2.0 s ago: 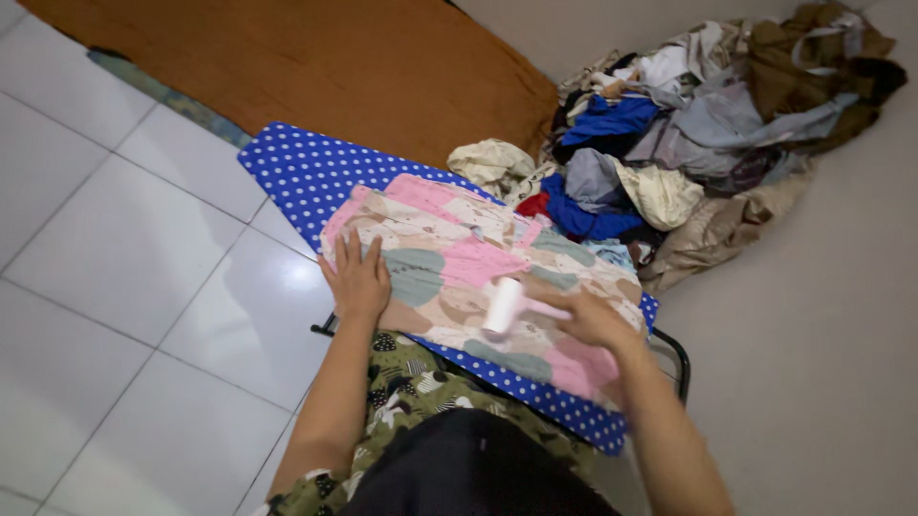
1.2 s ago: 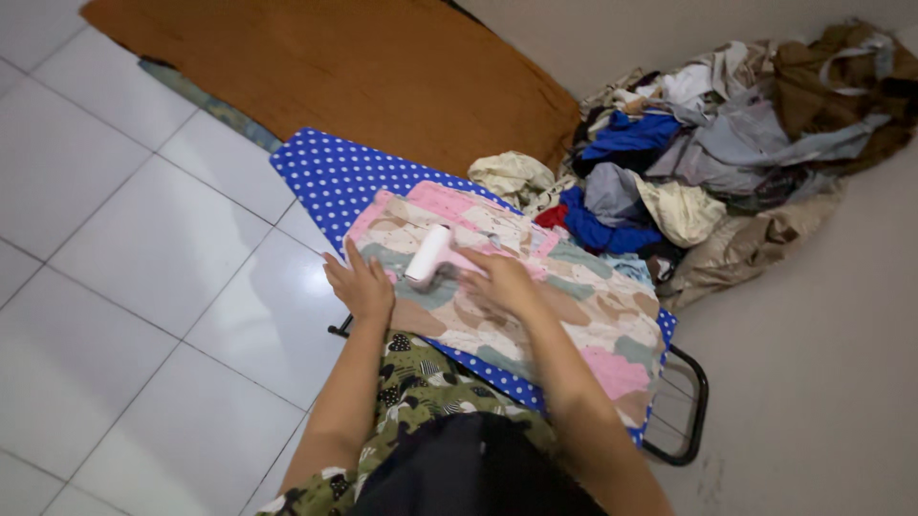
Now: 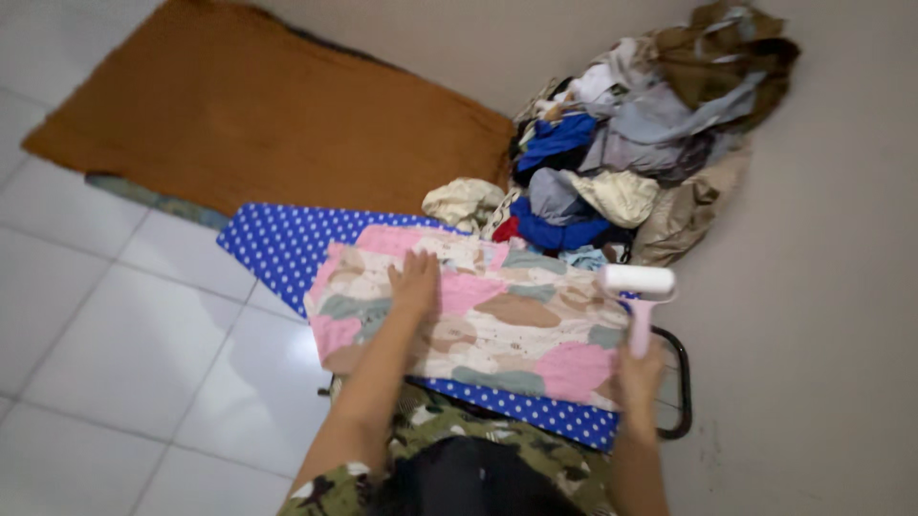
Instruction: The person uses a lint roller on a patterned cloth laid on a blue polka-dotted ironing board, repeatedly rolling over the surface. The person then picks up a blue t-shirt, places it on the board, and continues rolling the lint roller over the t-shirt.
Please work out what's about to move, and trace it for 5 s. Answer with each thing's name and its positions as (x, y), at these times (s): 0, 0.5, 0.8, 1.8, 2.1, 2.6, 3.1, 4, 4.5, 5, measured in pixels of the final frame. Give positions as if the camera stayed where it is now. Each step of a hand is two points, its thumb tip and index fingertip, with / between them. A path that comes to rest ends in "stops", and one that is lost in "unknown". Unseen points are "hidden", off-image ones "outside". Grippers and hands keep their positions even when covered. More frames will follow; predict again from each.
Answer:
pink and white lint roller: (640, 295) (585, 264) (545, 286) (682, 316) (608, 390) (544, 336) (529, 249) (530, 256) (530, 338) (529, 251)
pink and beige patterned shirt: (473, 315) (485, 304) (488, 315) (489, 247) (473, 311) (473, 301) stops
left hand: (430, 283)/(432, 254) (481, 355)/(484, 350) (433, 390)/(452, 344) (353, 341)/(377, 323) (356, 407)/(362, 395) (503, 343)/(485, 303) (506, 362)/(478, 307) (508, 380)/(475, 305) stops
right hand: (622, 347)/(632, 346) (571, 316)/(588, 296) (557, 332)/(568, 301) (637, 363)/(647, 351) (593, 442)/(596, 436) (556, 361)/(563, 340) (535, 261)/(545, 245) (531, 270)/(541, 255) (543, 356)/(548, 335) (527, 267)/(538, 250)

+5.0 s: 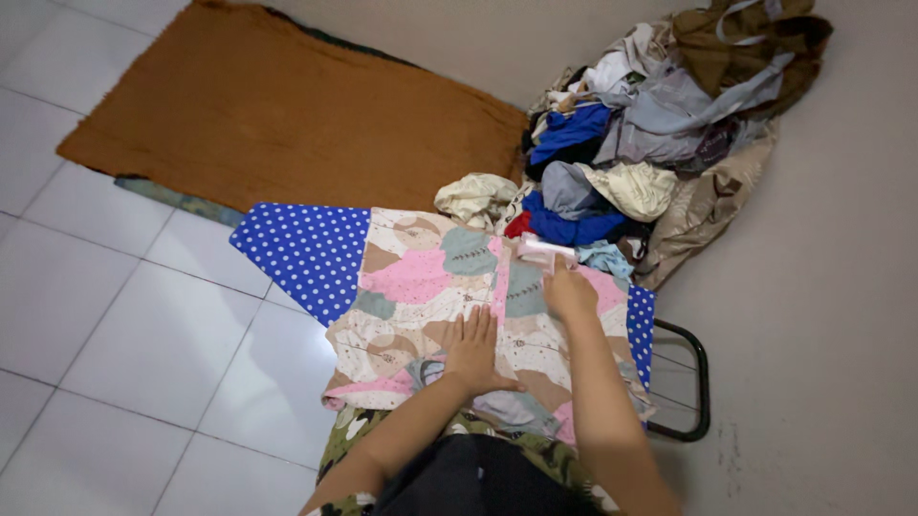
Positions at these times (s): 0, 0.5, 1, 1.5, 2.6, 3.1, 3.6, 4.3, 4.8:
pink and white lint roller: (548, 258) (552, 374) (544, 255) (545, 364) (543, 336) (545, 281) (540, 309) (541, 369) (542, 263)
right hand: (546, 276)/(558, 257) (566, 401)/(570, 375) (540, 284)/(551, 254) (555, 401)/(560, 365) (543, 372)/(552, 342) (545, 308)/(553, 287) (545, 338)/(551, 312) (551, 396)/(555, 367) (532, 299)/(548, 269)

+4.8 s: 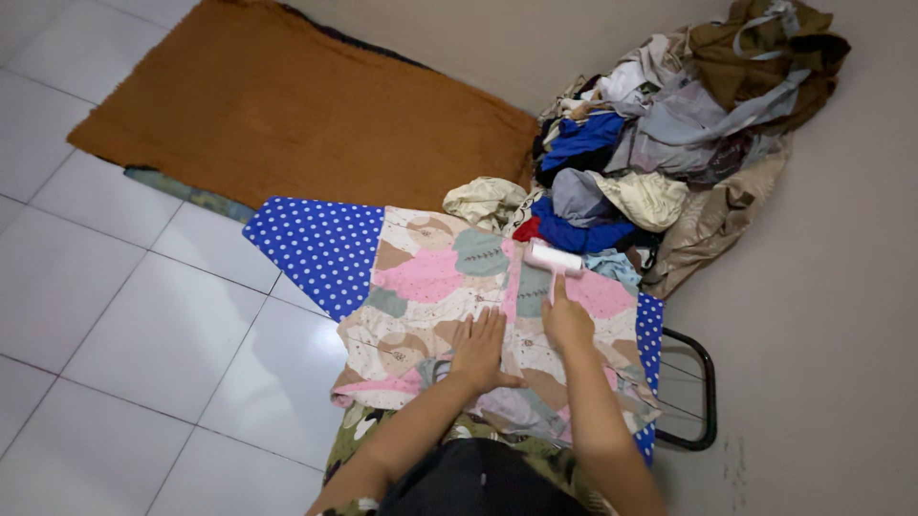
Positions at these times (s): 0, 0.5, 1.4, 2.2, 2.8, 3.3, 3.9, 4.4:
pink and white lint roller: (554, 267) (542, 318) (601, 374) (625, 300) (656, 285) (668, 298) (854, 293) (712, 402)
pink and beige patterned shirt: (493, 315) (492, 315) (489, 321) (504, 321) (498, 321) (508, 327) (568, 249) (533, 311)
left hand: (523, 388)/(499, 312) (521, 386)/(500, 311) (521, 380)/(512, 322) (527, 355)/(516, 322) (437, 292)/(425, 278) (410, 270)/(389, 268) (332, 224)/(332, 225) (406, 295)/(393, 295)
right hand: (543, 302)/(560, 272) (560, 336)/(564, 312) (650, 408)/(639, 386) (613, 325)/(629, 303) (659, 349)/(663, 342) (633, 318)/(649, 321) (756, 330)/(802, 318) (662, 427)/(671, 427)

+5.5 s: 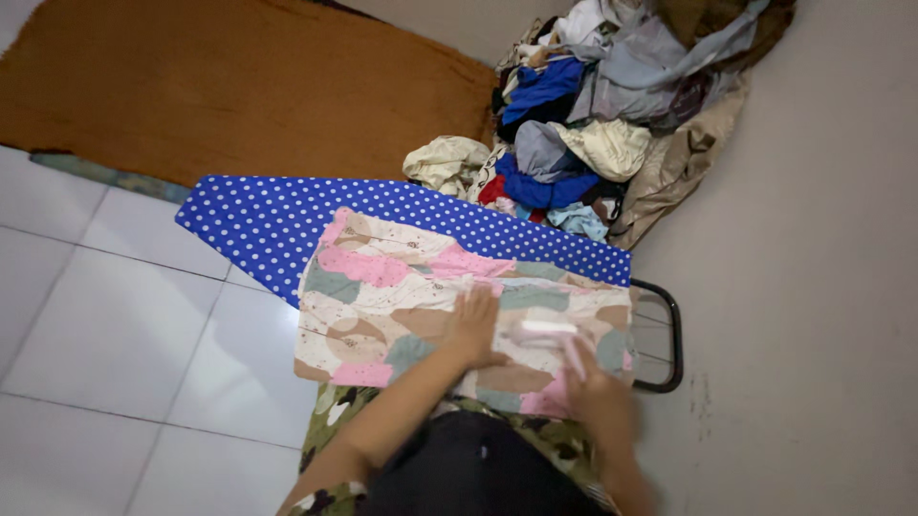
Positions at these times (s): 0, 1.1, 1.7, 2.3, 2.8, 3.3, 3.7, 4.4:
pink and white lint roller: (552, 335) (557, 360) (551, 264) (565, 315) (617, 329) (542, 310) (506, 296) (399, 328)
pink and beige patterned shirt: (466, 315) (472, 321) (475, 328) (467, 316) (469, 314) (457, 324) (445, 322) (433, 329)
left hand: (507, 361)/(497, 292) (498, 299)/(490, 300) (497, 319)/(497, 293) (489, 308)/(490, 282) (475, 304)/(468, 273) (413, 292)/(411, 276) (442, 297)/(439, 286) (319, 296)/(278, 286)
right hand: (566, 367)/(576, 336) (567, 388)/(576, 363) (557, 292)/(572, 276) (593, 327)/(584, 304) (654, 338)/(646, 315) (586, 337)/(580, 307) (537, 329)/(541, 305) (428, 344)/(424, 317)

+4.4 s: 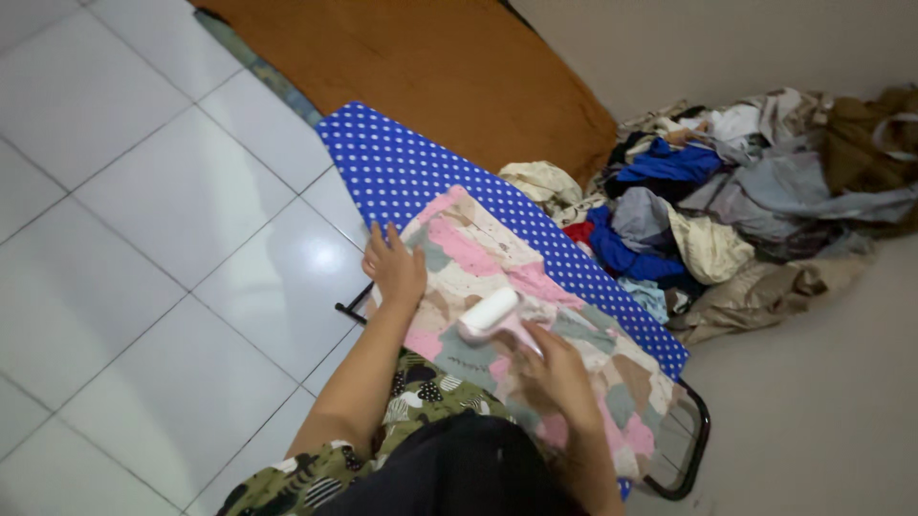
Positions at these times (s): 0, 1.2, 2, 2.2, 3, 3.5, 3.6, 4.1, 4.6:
pink and white lint roller: (498, 318) (742, 419) (754, 406) (725, 375) (727, 368) (669, 362) (659, 362) (677, 399) (710, 417)
pink and beige patterned shirt: (509, 330) (574, 343) (524, 304) (504, 290) (506, 175) (444, 202) (439, 208) (437, 198) (437, 198)
left hand: (420, 252)/(390, 226) (595, 368)/(598, 357) (481, 306)/(477, 310) (439, 303)/(405, 291) (445, 186)/(445, 162) (431, 223)/(420, 197) (458, 241)/(448, 206) (564, 320)/(563, 281) (657, 311)/(655, 280)
right hand: (521, 346)/(524, 319) (718, 450)/(722, 458) (724, 438)/(726, 445) (701, 413)/(705, 417) (702, 407)/(708, 409) (654, 402)/(660, 403) (646, 399)/(653, 400) (649, 420)/(655, 428) (672, 423)/(674, 430)

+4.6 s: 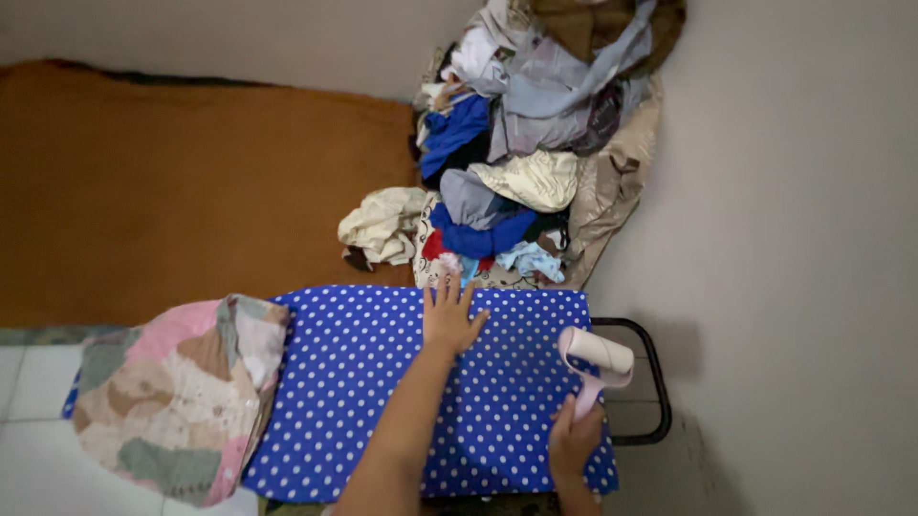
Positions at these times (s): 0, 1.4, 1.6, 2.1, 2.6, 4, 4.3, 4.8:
pink and white lint roller: (597, 365) (580, 354) (574, 367) (576, 377) (568, 379) (567, 386) (580, 386) (586, 462)
blue garment with dark band: (479, 238) (500, 241) (447, 336) (390, 446) (374, 458) (447, 419) (437, 422) (455, 447)
left hand: (488, 311)/(471, 279) (433, 271)/(452, 266) (351, 353)/(384, 331) (314, 412)/(338, 397) (300, 423)/(328, 407) (395, 401)/(390, 395) (376, 400)/(377, 391) (446, 465)/(450, 447)
right hand: (569, 398)/(578, 400) (554, 391)/(567, 390) (546, 396)/(561, 394) (553, 396)/(568, 395) (548, 395)/(567, 392) (535, 400)/(558, 402) (549, 403)/(588, 401) (493, 445)/(487, 441)

